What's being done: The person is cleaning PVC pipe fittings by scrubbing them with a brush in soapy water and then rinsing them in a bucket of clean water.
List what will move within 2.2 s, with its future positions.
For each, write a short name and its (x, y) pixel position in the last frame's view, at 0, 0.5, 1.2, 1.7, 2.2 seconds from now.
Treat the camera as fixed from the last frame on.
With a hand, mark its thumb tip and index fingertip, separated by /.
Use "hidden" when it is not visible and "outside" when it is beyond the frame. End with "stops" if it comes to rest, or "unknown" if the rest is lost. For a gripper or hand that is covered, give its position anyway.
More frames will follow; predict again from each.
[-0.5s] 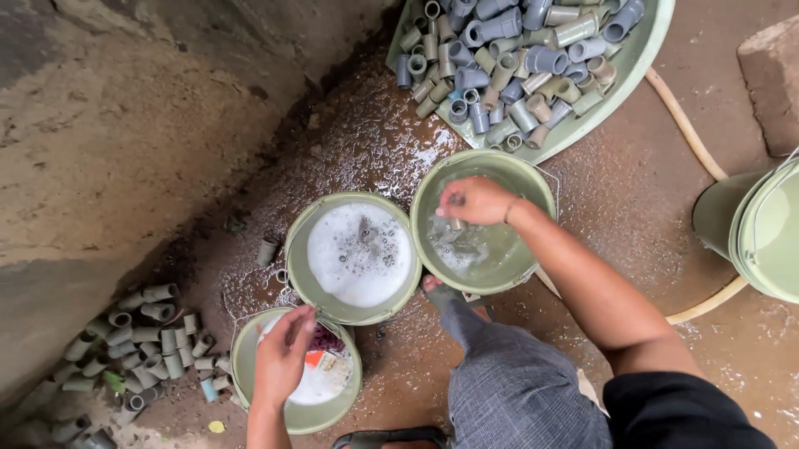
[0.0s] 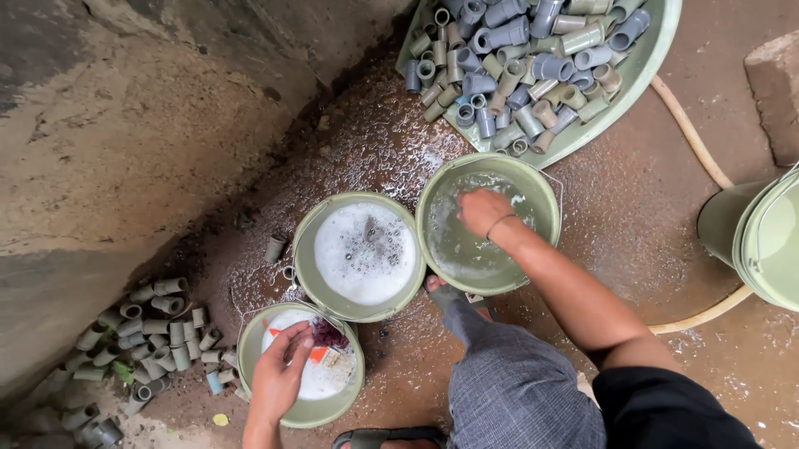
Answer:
left hand: (311, 340)/(308, 323) (353, 340)/(350, 320) (356, 340)/(353, 320) (358, 336)/(355, 316) (347, 334)/(344, 314)
right hand: (461, 212)/(460, 214) (440, 215)/(446, 208) (446, 210)/(449, 207) (474, 204)/(468, 206) (454, 209)/(452, 188)

